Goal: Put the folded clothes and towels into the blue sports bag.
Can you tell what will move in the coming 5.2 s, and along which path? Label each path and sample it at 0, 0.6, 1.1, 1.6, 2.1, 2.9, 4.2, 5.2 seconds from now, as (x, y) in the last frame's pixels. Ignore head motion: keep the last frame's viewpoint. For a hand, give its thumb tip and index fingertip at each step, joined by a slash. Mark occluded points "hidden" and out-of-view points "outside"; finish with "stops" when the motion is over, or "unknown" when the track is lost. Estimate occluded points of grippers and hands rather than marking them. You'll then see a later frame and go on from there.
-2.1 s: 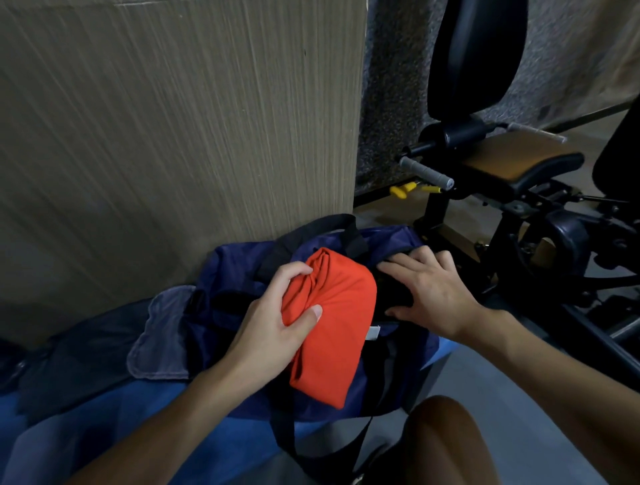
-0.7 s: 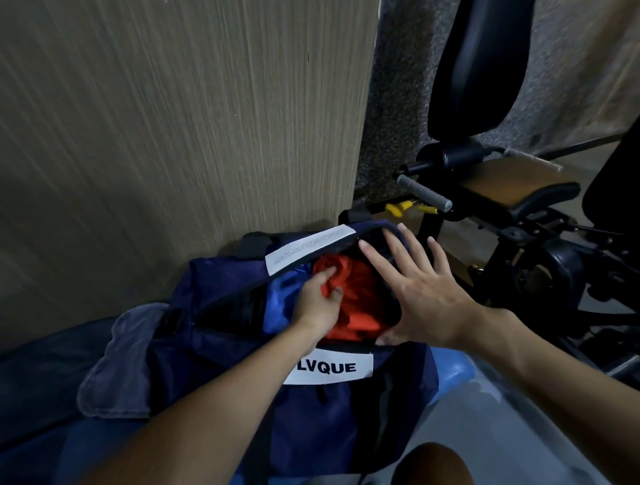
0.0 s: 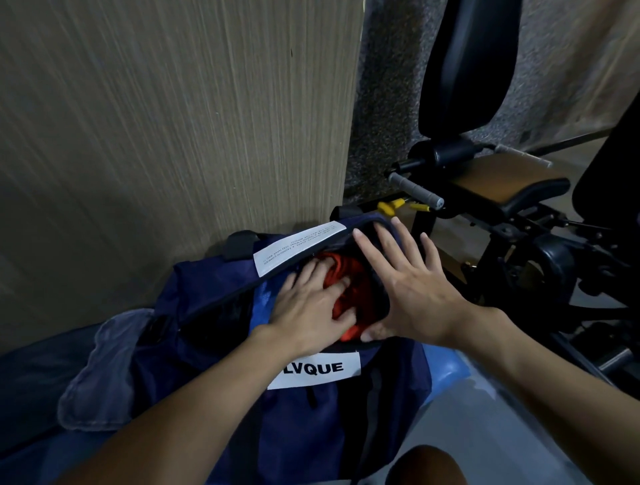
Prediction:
navy blue sports bag: (295, 358) (297, 359) (298, 361) (300, 362) (298, 362) (331, 324) stops
folded red garment: (355, 293) (353, 298) (343, 297) (343, 295) (342, 293) (364, 305) stops
dark grey garment: (38, 388) (38, 388) (38, 388) (38, 388) (38, 388) (38, 388) (77, 379) (51, 379)
left hand: (354, 307)/(349, 270) (353, 326)/(345, 274) (342, 329)/(347, 285) (340, 332)/(344, 290) (338, 321)/(346, 288) outside/(1, 402) (6, 420)/(22, 383) outside/(12, 377)
right hand: (358, 340)/(362, 224) (353, 337)/(367, 222) (357, 337)/(372, 221) (348, 324)/(377, 214) (351, 329)/(374, 223) (82, 401)/(84, 382) (103, 339)/(135, 313) (29, 344)/(41, 333)

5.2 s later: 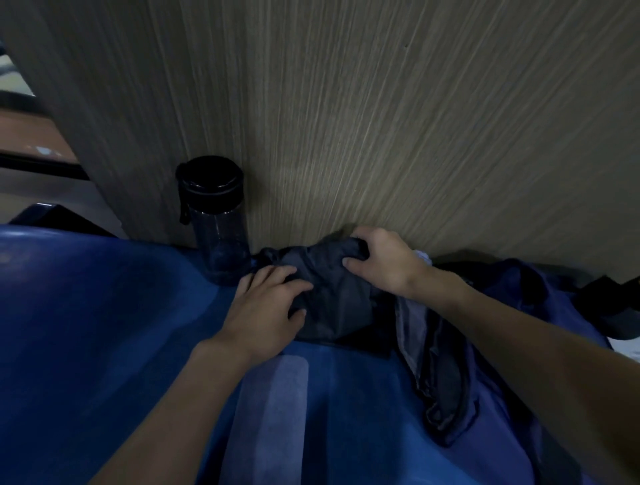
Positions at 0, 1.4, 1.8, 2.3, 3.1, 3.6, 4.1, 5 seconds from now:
navy blue sports bag: (530, 365) (530, 365) (530, 365) (530, 365) (530, 365) (530, 365) (495, 389) (510, 393)
dark grey garment: (328, 292) (313, 276) (388, 261) outside outside outside outside outside
left hand: (308, 303)/(315, 277) (292, 257)/(282, 232) (401, 289)/(370, 231) outside outside outside outside outside
right hand: (342, 258)/(346, 251) (310, 254)/(347, 222) (399, 231)/(442, 204) outside outside outside outside outside

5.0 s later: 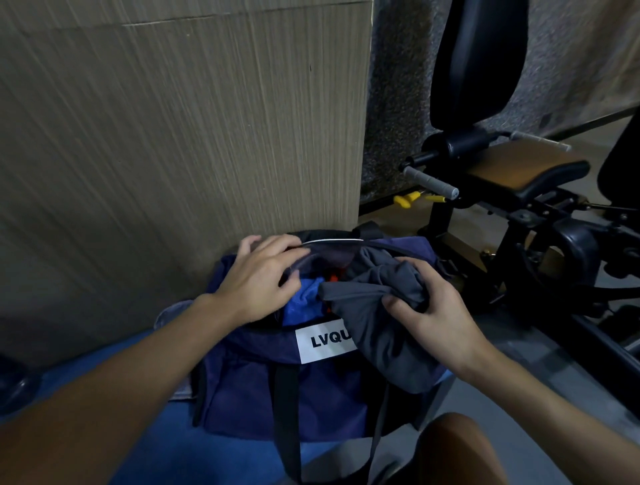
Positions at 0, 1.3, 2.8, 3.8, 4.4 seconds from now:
navy blue sports bag: (320, 345) (321, 327) (324, 341) (314, 344) (314, 344)
dark grey garment: (382, 310) (282, 290) (281, 305) (291, 299) (291, 299)
folded light blue towel: hidden hidden hidden outside (297, 334)
left hand: (295, 273)/(306, 253) (269, 221)/(283, 202) (251, 276)/(266, 248) (34, 468)/outside (253, 290)/(257, 269)
right hand: (384, 296)/(387, 262) (284, 261)/(286, 244) (262, 330)/(273, 281) outside/(56, 453) (308, 316)/(325, 274)

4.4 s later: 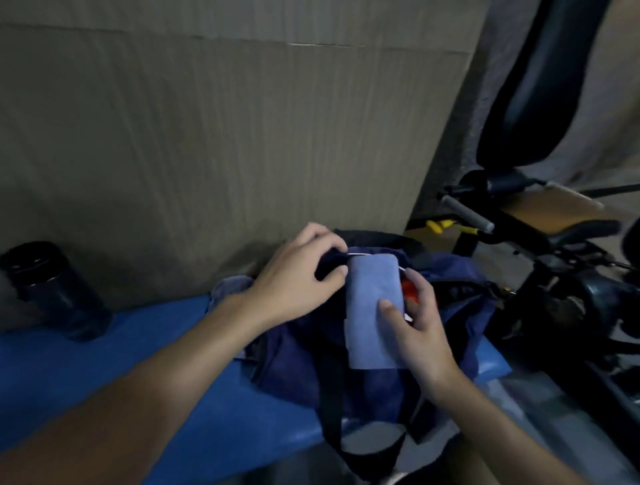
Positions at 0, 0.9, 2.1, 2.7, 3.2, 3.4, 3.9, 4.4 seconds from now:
navy blue sports bag: (365, 335) (361, 327) (353, 331) (347, 335) (343, 334) (345, 331) (383, 318) (383, 318)
folded light blue towel: (374, 311) (387, 274) (385, 276) (387, 276) (386, 270) (389, 269) (386, 276) (386, 276)
left hand: (345, 268)/(345, 253) (397, 237)/(399, 206) (389, 242)/(395, 208) (403, 241)/(408, 207) (420, 234)/(421, 211) (410, 237)/(412, 210) (219, 274)/(230, 273) (49, 326)/(35, 309)
right hand: (382, 299)/(399, 268) (398, 259)/(403, 247) (369, 277)/(384, 249) (368, 295)/(372, 259) (366, 293)/(371, 260) (368, 287)/(374, 259) (271, 308)/(273, 300) (115, 383)/(129, 349)

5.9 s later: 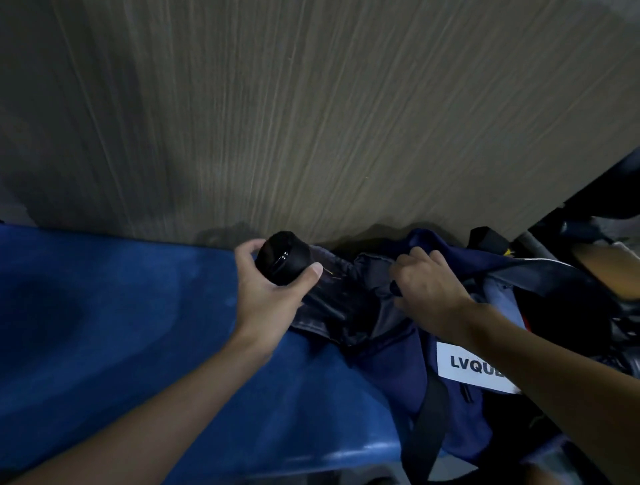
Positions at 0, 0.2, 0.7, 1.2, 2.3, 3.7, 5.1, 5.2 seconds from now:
navy blue sports bag: (465, 345) (472, 347) (472, 348) (475, 351) (482, 340) (481, 345) (396, 331) (393, 328)
water bottle with black lid: (312, 282) (322, 293) (344, 312) (343, 318) (355, 336) hidden hidden hidden
left hand: (318, 270)/(276, 246) (329, 282)/(288, 255) (334, 304)/(319, 285) (319, 329)/(325, 305) (351, 364)/(362, 318) (373, 383)/(381, 328) (422, 306)/(423, 306) (434, 294)/(428, 295)
right hand: (389, 289)/(387, 274) (393, 286)/(395, 274) (383, 293)/(391, 274) (396, 293)/(395, 277) (383, 280)/(387, 273) (379, 284)/(386, 270) (591, 384)/(597, 354) (590, 385)/(589, 373)

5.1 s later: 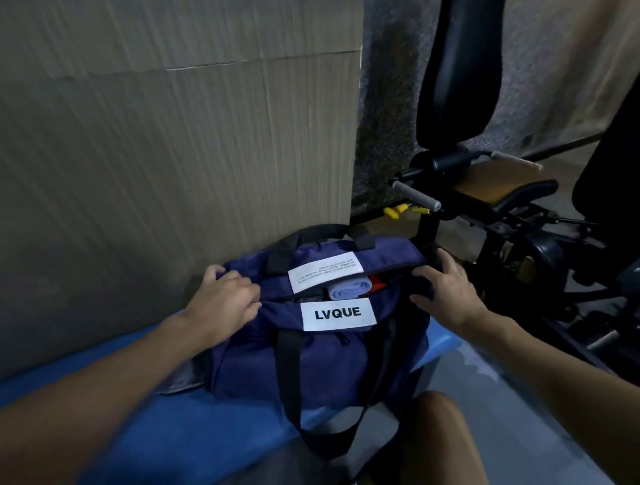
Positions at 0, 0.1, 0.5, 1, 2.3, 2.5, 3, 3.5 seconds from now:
navy blue sports bag: (322, 325) (318, 324) (291, 323) (206, 351) (222, 365) (221, 357) stops
left hand: (253, 310)/(244, 311) (250, 297)/(243, 300) (190, 288)/(183, 292) (84, 327)/(76, 324) (312, 302)/(306, 303) (337, 307)/(313, 306) (321, 290)/(315, 302) (304, 282)/(287, 301)
right hand: (413, 300)/(414, 274) (415, 301)/(414, 291) (390, 285)/(386, 268) (327, 281)/(319, 271) (350, 302)/(352, 304) (344, 293)/(349, 296) (338, 292)/(343, 272) (318, 293)/(319, 286)

